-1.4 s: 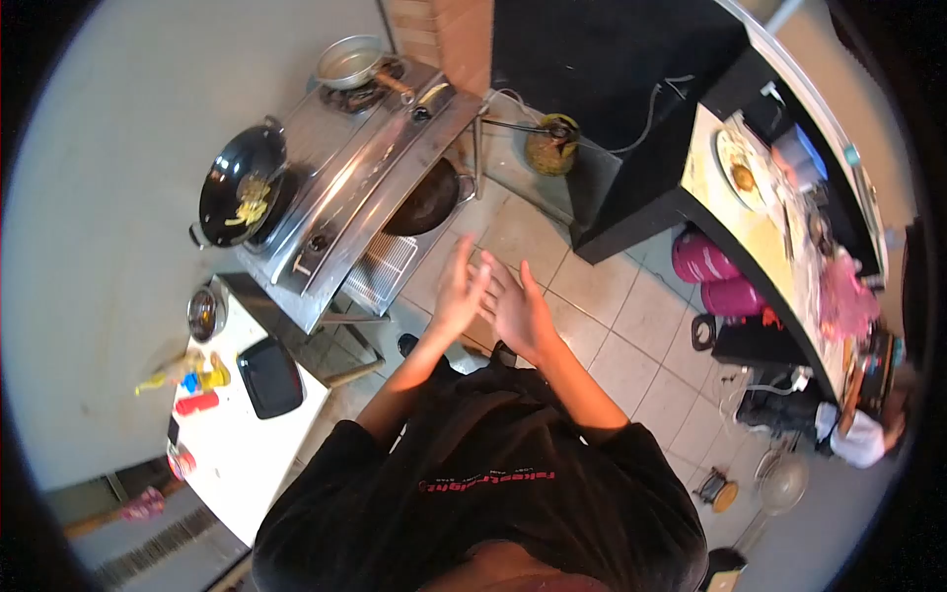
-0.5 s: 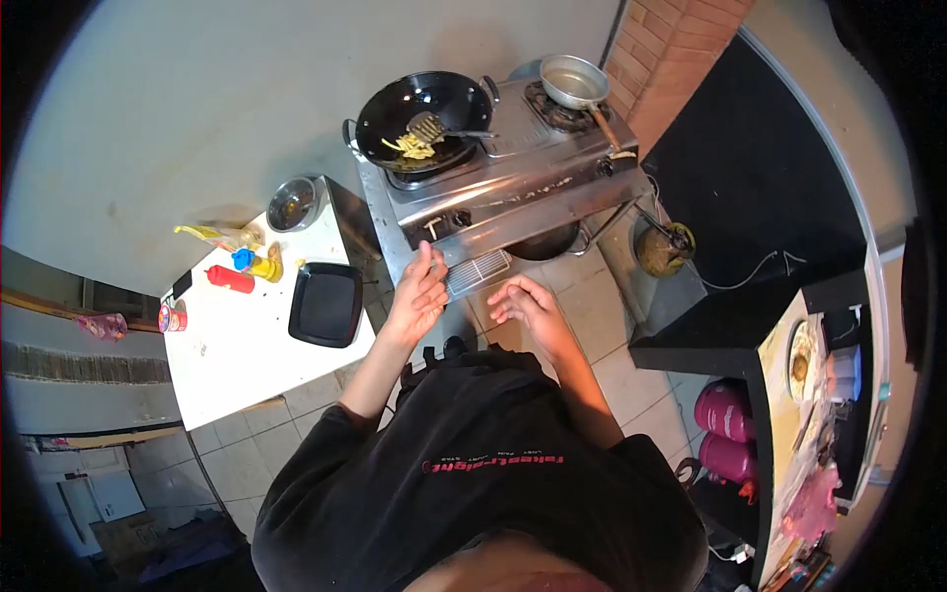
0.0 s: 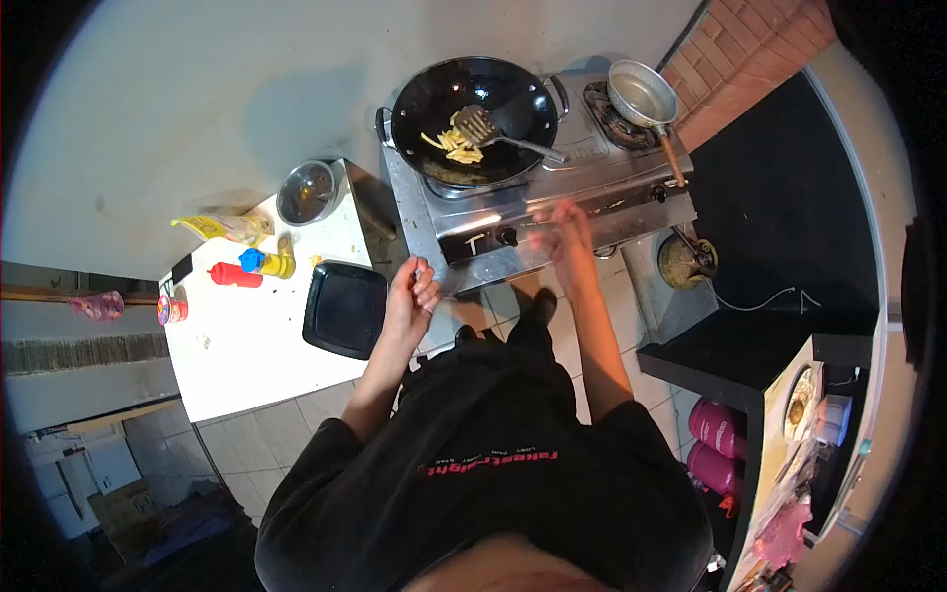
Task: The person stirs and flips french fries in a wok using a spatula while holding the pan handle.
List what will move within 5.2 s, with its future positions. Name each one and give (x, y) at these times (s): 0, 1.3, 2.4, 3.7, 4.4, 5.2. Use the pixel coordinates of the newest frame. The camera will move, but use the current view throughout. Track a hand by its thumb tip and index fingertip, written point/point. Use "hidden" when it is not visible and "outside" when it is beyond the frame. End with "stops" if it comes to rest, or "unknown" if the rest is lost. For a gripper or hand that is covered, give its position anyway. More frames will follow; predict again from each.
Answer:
slotted metal spatula: (500, 138) (515, 119) (466, 132) (497, 113) (468, 127) (513, 98)
pile of french fries: (457, 147) (463, 130) (444, 141) (459, 123) (449, 132) (462, 119)
left hand: (412, 256)/(419, 270) (394, 219)/(402, 226) (395, 212)/(402, 220) (388, 229)/(397, 235) (398, 209)/(407, 217) (392, 217)/(401, 225)
right hand: (562, 211)/(557, 203) (502, 82)/(517, 87) (489, 158)/(477, 139) (514, 81)/(515, 88) (496, 150)/(485, 134) (516, 100)/(519, 90)

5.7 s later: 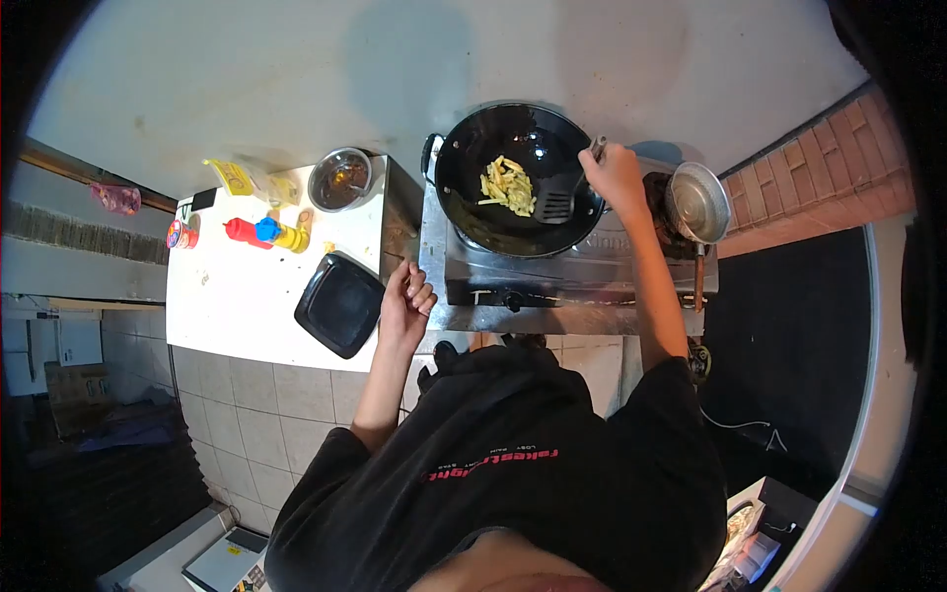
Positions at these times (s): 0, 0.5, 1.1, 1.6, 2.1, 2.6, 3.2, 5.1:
slotted metal spatula: (571, 188) (555, 164) (531, 182) (542, 189) (536, 196) (585, 175) (561, 146) (547, 172)
left hand: (404, 262)/(411, 274) (410, 265)/(415, 274) (408, 271)/(413, 281) (414, 271)/(420, 281) (414, 274)/(420, 285) (412, 275)/(417, 286) (423, 286)/(432, 295) (405, 222)/(407, 231)
right hand: (584, 153)/(594, 162) (588, 150)/(581, 154) (553, 181)/(556, 179) (553, 201)/(556, 197) (546, 216)/(549, 207) (592, 168)/(600, 165) (581, 141)/(579, 138) (569, 191)/(571, 182)

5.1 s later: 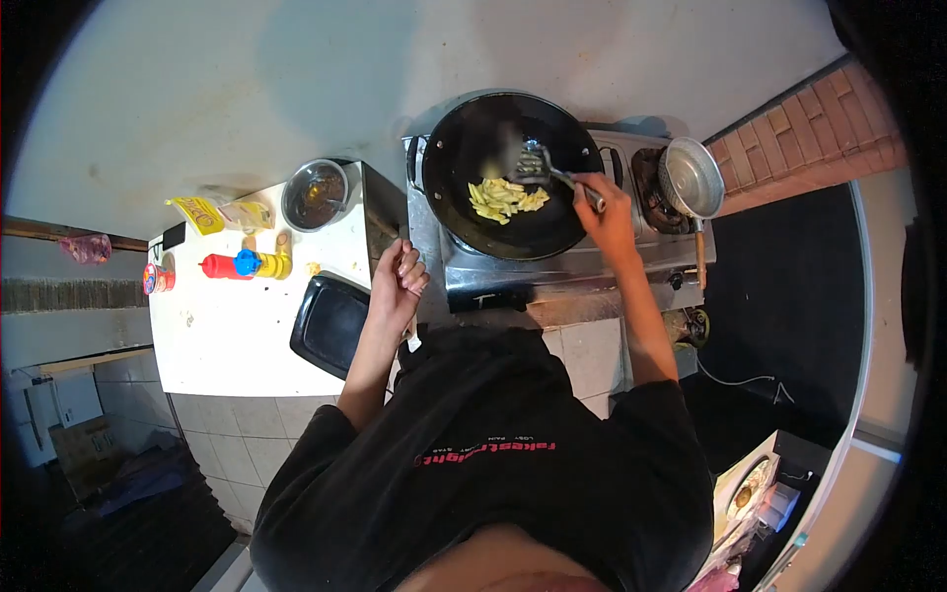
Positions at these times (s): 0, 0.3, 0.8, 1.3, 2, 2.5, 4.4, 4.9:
slotted metal spatula: (550, 170) (543, 167) (541, 177) (551, 167) (536, 177) (558, 161) (527, 176) (517, 196)
right hand: (576, 188)/(577, 178) (573, 195)/(573, 183) (559, 209)/(560, 198) (572, 196)/(572, 185) (557, 204)/(558, 193) (568, 188)/(570, 177) (553, 194)/(550, 182) (552, 219)/(551, 210)

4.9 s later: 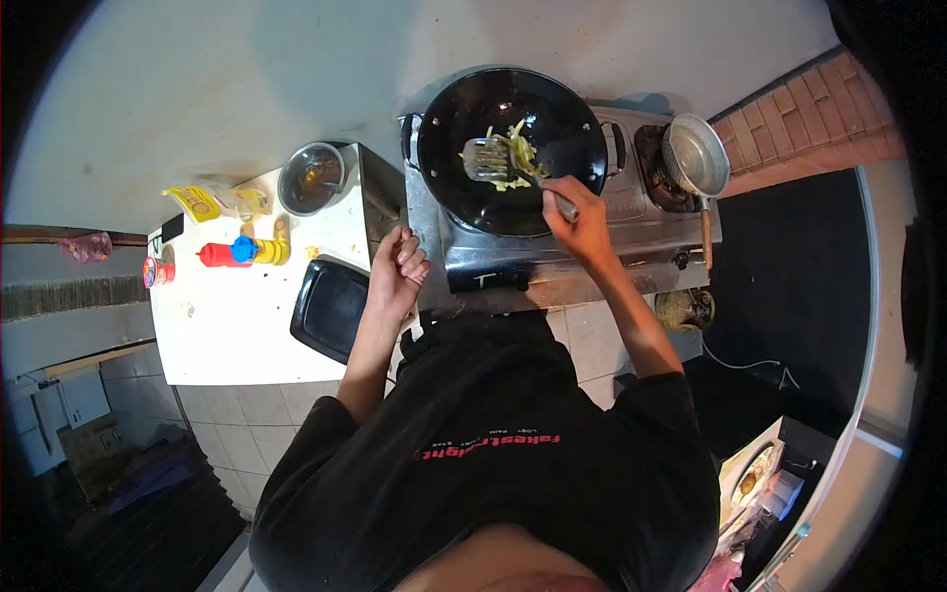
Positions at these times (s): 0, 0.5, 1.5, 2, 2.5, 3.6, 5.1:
slotted metal spatula: (515, 170) (527, 165) (527, 164) (528, 168) (526, 166) (540, 168) (525, 183)
left hand: (398, 228)/(402, 238) (393, 231)/(399, 242) (396, 229)/(401, 239) (400, 227)/(406, 237) (400, 226)/(405, 236) (398, 224)/(403, 235) (385, 245)/(391, 253)
right hand: (552, 193)/(551, 184) (558, 196)/(556, 183) (544, 221)/(543, 201) (544, 217)/(543, 198) (542, 218)/(541, 199) (573, 178)/(573, 178) (567, 173)/(570, 174)

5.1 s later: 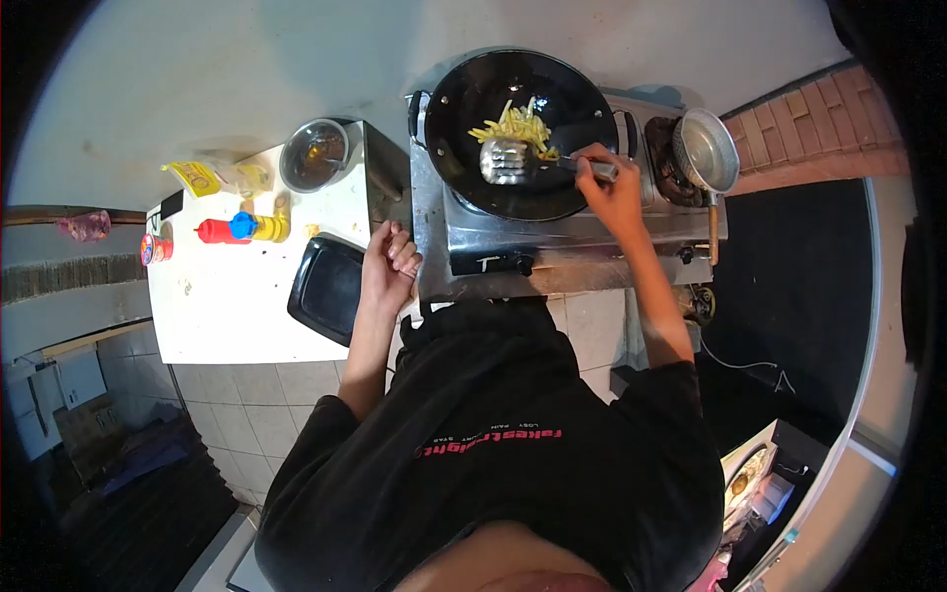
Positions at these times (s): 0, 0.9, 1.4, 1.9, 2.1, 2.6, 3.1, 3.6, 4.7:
slotted metal spatula: (536, 164) (549, 120) (535, 134) (555, 134) (552, 144) (567, 140) (573, 137) (575, 132) (548, 126)
pile of french fries: (515, 132) (497, 132) (499, 149) (505, 140) (505, 141) (513, 139) (515, 136) (516, 137) (509, 149)
left hand: (388, 223)/(394, 231) (388, 225)/(393, 234) (400, 217)/(404, 229) (393, 219)/(399, 231) (397, 217)/(403, 229) (397, 217)/(402, 229) (399, 213)/(405, 225) (400, 211)/(406, 222) (402, 205)/(406, 215)
right hand: (580, 156)/(582, 158) (582, 97)/(576, 102) (551, 152)/(552, 140) (577, 145)/(578, 143) (581, 151)/(583, 148) (588, 154)/(590, 149) (589, 164)/(592, 159) (582, 163)/(587, 154) (585, 140)/(582, 130)

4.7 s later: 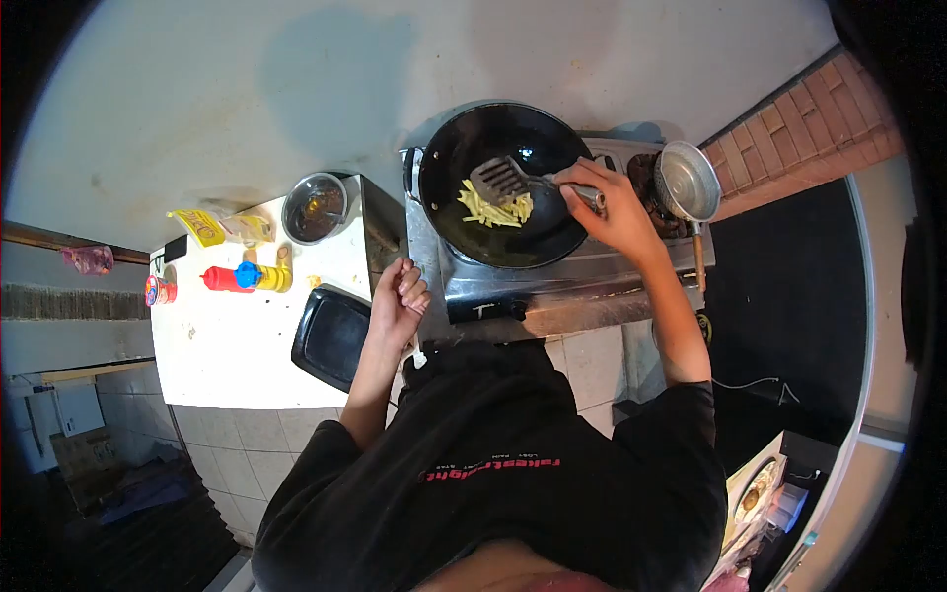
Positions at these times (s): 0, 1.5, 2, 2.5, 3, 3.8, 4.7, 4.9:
slotted metal spatula: (530, 181) (545, 166) (529, 212) (590, 176) (534, 180) (520, 198) (524, 188) (570, 164)
pile of french fries: (496, 204) (502, 173) (495, 205) (511, 186) (491, 182) (494, 211) (509, 200) (506, 191)
right hand: (564, 191)/(561, 182) (572, 174)/(571, 168) (558, 244)/(555, 228) (601, 162)/(608, 159) (565, 156)/(565, 160) (550, 236)/(546, 223) (545, 190)/(545, 186) (590, 153)/(594, 152)

